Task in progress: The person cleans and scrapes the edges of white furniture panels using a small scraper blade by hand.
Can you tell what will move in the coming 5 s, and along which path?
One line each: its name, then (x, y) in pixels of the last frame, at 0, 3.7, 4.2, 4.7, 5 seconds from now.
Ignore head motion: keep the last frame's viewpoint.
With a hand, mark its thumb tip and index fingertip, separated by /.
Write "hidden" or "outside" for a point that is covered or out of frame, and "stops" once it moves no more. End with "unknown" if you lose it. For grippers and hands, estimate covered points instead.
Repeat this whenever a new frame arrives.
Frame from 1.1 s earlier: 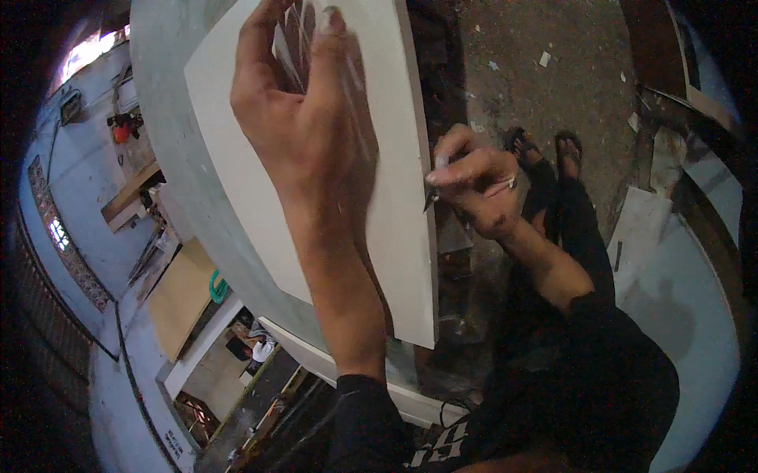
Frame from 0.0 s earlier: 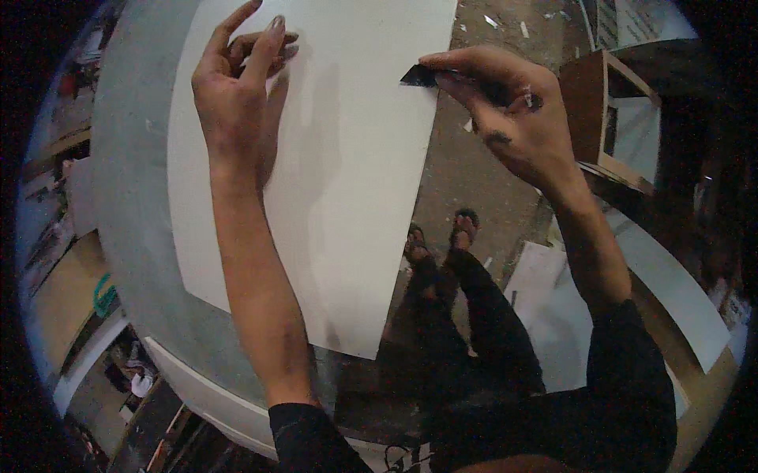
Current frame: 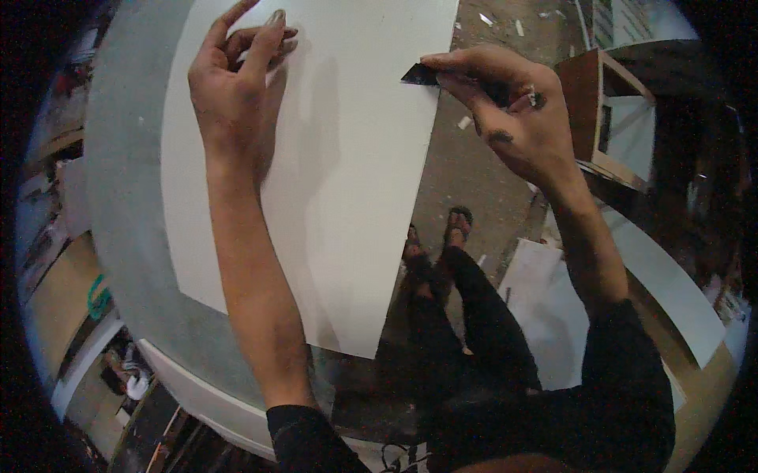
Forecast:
white furniture panel: (320, 118) hidden hidden (301, 179) (301, 126)
small dark scraper blade: (424, 76) (381, 331) (385, 327) (420, 295) (442, 204)
right hand: (458, 86)/(432, 66) (406, 335)/(388, 333) (411, 338)/(393, 330) (432, 300)/(428, 284) (443, 207)/(448, 193)

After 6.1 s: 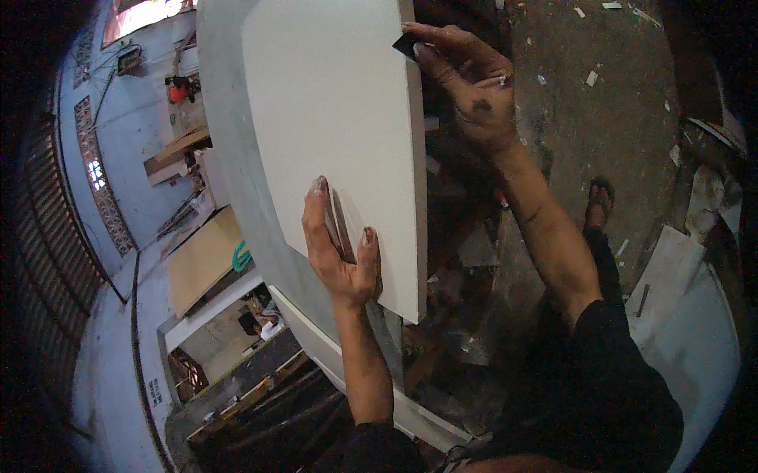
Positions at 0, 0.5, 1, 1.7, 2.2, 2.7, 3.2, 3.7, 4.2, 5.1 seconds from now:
white furniture panel: (326, 95) (331, 129) (338, 167) (340, 185) (341, 190) (342, 193) (343, 189) (341, 182) (332, 180) (299, 143)
small dark scraper blade: (409, 46) (413, 185) (415, 279) (417, 291) (417, 294) (421, 301) (421, 305) (454, 280) (447, 304) (521, 278)
left hand: (366, 226)/(318, 188) (363, 219)/(323, 178) (362, 205)/(324, 173) (361, 201)/(325, 167) (354, 199)/(322, 166) (357, 202)/(321, 165) (358, 199)/(322, 162) (367, 195)/(327, 164) (364, 199)/(324, 164) (366, 194)/(314, 152)
right hand: (415, 56)/(410, 30) (436, 182)/(414, 177) (431, 271)/(420, 275) (435, 281)/(420, 287) (430, 283)/(421, 292) (430, 295)/(424, 297) (439, 298)/(425, 301) (451, 283)/(443, 272) (420, 310)/(430, 293) (500, 284)/(516, 273)

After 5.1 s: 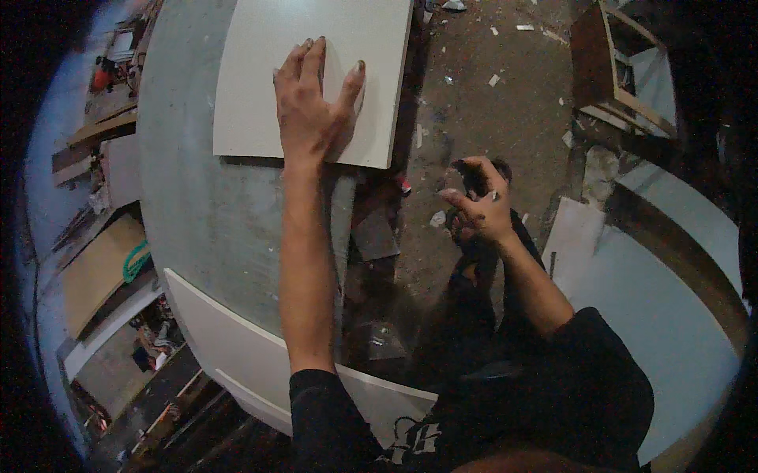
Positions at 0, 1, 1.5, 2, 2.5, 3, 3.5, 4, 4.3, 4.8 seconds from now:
white furniture panel: (320, 26) (312, 11) (312, 36) (303, 35) (305, 48) (338, 30) (340, 60) (323, 38) (334, 84) (312, 60)
small dark scraper blade: (467, 171) (623, 214) (632, 232) (626, 192) (615, 158) outside outside outside outside outside
left hand: (360, 71)/(318, 43) (387, 123)/(338, 105) (382, 147)/(331, 128) (360, 97)/(306, 94) (301, 91)/(254, 103) (295, 124)/(251, 151) (373, 211)/(371, 243) (385, 192)/(397, 184) (358, 240)/(373, 234) (294, 106)/(278, 117)
right hand: (450, 176)/(460, 171) (617, 220)/(625, 212) (623, 232)/(630, 227) (619, 192)/(624, 189) (604, 157)/(612, 161) outside outside outside outside outside

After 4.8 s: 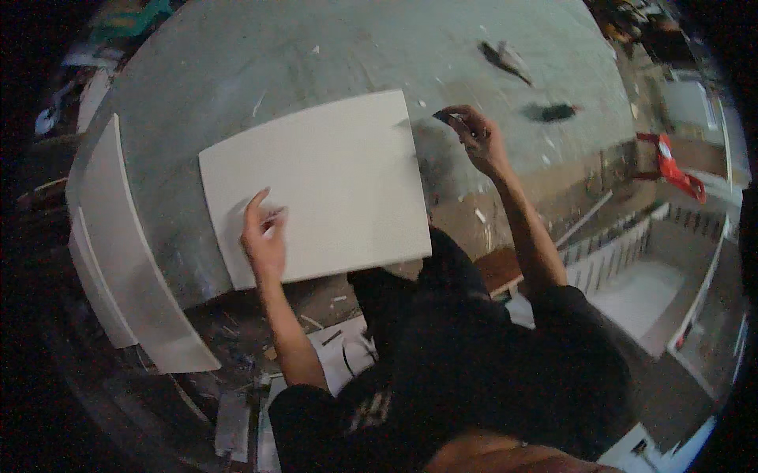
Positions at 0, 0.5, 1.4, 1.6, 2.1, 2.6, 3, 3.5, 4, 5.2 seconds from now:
white furniture panel: (320, 189) (346, 159) (345, 157) (346, 158) (346, 156) (346, 157) (344, 157) (345, 160) (345, 161) (351, 153)
small dark scraper blade: (445, 117) (395, 89) (390, 89) (391, 89) (407, 69) (392, 91) (393, 96) (397, 129) (395, 96) (407, 135)
left hand: (283, 210)/(271, 195) (360, 95)/(353, 80) (357, 96)/(349, 79) (357, 96)/(349, 79) (360, 93)/(351, 82) (360, 92)/(350, 82) (359, 92)/(350, 81) (360, 90)/(350, 78) (359, 89)/(350, 77) (366, 85)/(356, 74)
right hand: (455, 124)/(449, 114) (413, 82)/(403, 79) (408, 89)/(394, 83) (410, 89)/(394, 84) (421, 71)/(411, 66) (409, 88)/(396, 84) (412, 92)/(397, 89) (419, 137)/(399, 124) (411, 95)/(399, 89) (436, 140)/(409, 125)

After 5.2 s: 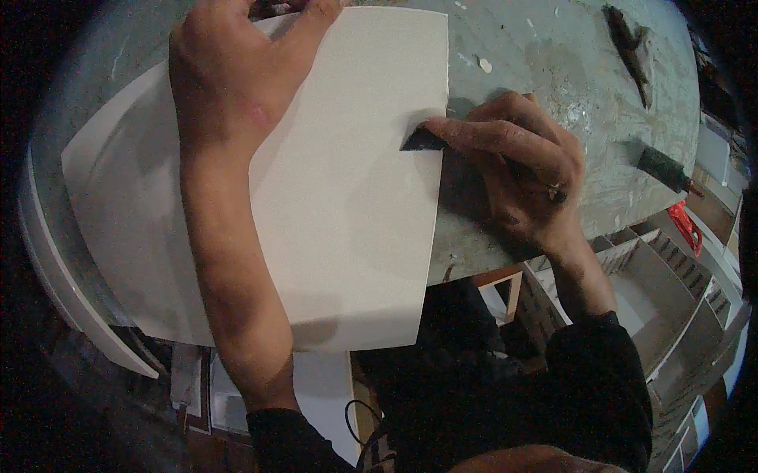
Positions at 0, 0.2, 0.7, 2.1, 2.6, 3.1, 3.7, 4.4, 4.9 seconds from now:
white furniture panel: (275, 180) (274, 183) (264, 198) (269, 244) (219, 247) (206, 255) (224, 254) (241, 232) (241, 232)
small dark scraper blade: (424, 140) (422, 149) (415, 187) (582, 153) (559, 178) (555, 188) (550, 191) stops
left hand: outside outside outside (371, 15)/outside (387, 172)/(314, 87) (339, 176)/(289, 117) (404, 99)/outside (394, 103)/(380, 103) (371, 98)/(345, 105)
right hand: (482, 164)/(438, 123) (481, 173)/(439, 134) (466, 202)/(433, 175) (590, 177)/(598, 153) (575, 197)/(578, 174) (572, 205)/(572, 186) (567, 205)/(566, 187) (566, 196)/(563, 180) (567, 198)/(565, 179)

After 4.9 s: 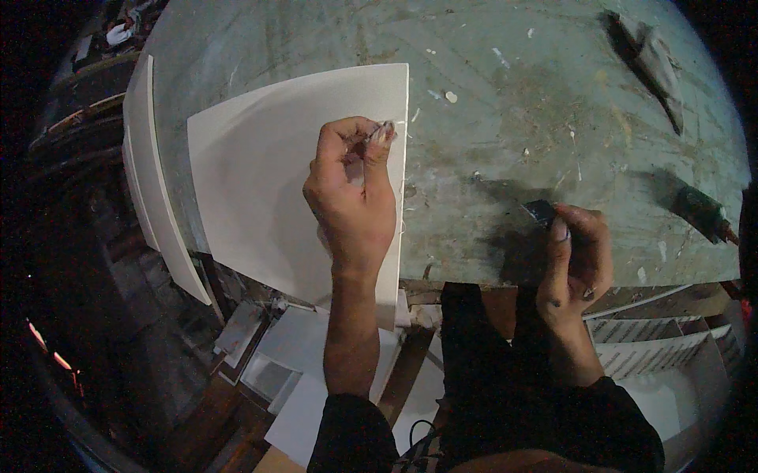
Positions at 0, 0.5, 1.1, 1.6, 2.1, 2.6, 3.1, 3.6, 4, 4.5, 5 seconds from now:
white furniture panel: (294, 183) (294, 183) (294, 183) (294, 183) (301, 198) (294, 207) (314, 214) (300, 224) (304, 222) (309, 222) (304, 226)
small dark scraper blade: (541, 214) (546, 214) (562, 212) (556, 197) (545, 190) (501, 166) (419, 173) (420, 174) (413, 172) (430, 170) (409, 201)
left hand: (386, 131)/(374, 134) (404, 239)/(387, 219) (420, 191)/(407, 189) (400, 213)/(382, 212) (406, 181)/(368, 154) (381, 173)/(354, 145) (327, 143)/(315, 112) (324, 138)/(314, 117) stops
right hand: (564, 228)/(562, 209) (566, 228)/(565, 212) (578, 227)/(578, 208) (571, 213)/(570, 196) (563, 207)/(560, 188) (514, 187)/(506, 159) (449, 182)/(428, 163) (447, 189)/(427, 171) (445, 187)/(424, 169) (457, 187)/(440, 169) (443, 219)/(418, 201)

